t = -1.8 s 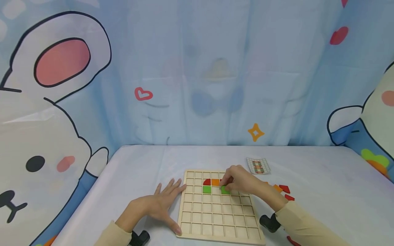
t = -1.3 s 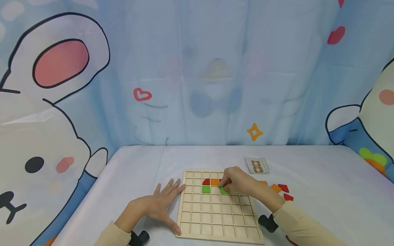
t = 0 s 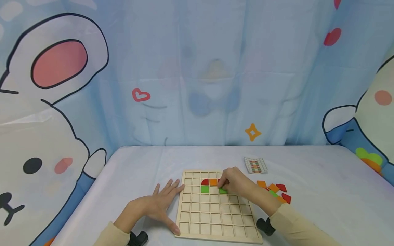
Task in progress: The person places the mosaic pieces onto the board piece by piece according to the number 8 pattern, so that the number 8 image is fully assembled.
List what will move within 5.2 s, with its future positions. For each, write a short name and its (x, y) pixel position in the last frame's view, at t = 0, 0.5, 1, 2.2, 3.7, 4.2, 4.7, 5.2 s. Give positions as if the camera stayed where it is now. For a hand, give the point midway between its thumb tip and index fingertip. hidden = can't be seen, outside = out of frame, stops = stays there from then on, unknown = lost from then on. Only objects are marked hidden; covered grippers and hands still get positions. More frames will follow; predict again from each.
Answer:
red quarter-circle tile: (290, 239) (290, 239) (290, 239) (286, 238) (205, 197) stops
right hand: (231, 186) (240, 190) (278, 221) (288, 236) (213, 193) stops

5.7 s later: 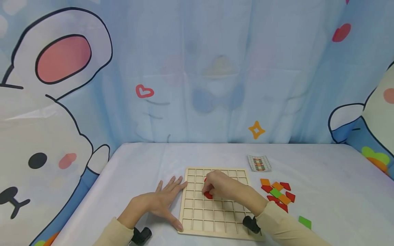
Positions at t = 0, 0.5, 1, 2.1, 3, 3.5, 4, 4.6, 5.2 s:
red quarter-circle tile: (283, 206) (283, 206) (283, 206) (283, 206) (282, 208) (283, 208) (282, 206) (249, 192) (233, 190)
right hand: (217, 192) (220, 192) (244, 201) (303, 217) (288, 205) (286, 207) (284, 207) (253, 193) (240, 191)

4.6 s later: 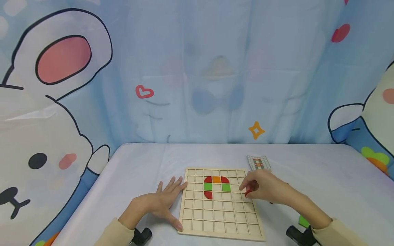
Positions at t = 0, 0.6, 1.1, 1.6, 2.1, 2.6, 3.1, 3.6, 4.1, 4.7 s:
red quarter-circle tile: (249, 192) (234, 191) (227, 195) stops
right hand: (253, 193) (240, 192) (235, 190) (236, 190) (236, 192) (236, 193) (234, 193) (234, 192) (233, 193) (259, 198)

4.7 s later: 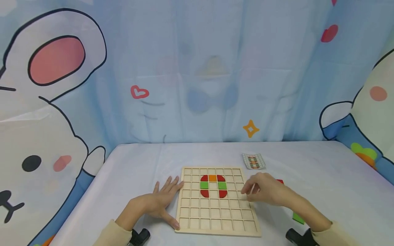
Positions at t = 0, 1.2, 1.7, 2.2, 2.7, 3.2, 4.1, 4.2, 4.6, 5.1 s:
green square tile: (299, 217) hidden (295, 213) (290, 209) stops
orange square tile: (278, 194) (278, 194) (278, 194) (278, 194) (276, 193) (277, 195) (256, 190) (246, 188) (216, 191) (214, 193)

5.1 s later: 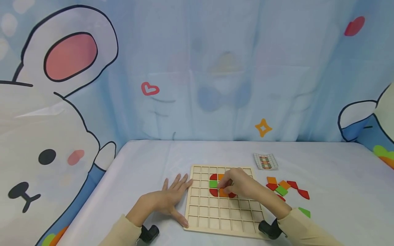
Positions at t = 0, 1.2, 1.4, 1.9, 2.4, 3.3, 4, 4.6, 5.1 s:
right hand: (231, 189) (231, 189) (231, 189) (231, 188) (233, 192) (292, 182) stops

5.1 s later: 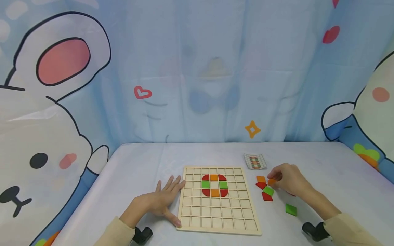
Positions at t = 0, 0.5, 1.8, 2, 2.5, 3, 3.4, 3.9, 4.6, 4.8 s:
orange square tile: (272, 182) (243, 181) (216, 202) stops
right hand: (278, 180) (249, 180) (222, 196) (222, 197) (224, 198) (225, 198) (235, 194) (268, 196) (272, 195) (272, 196)

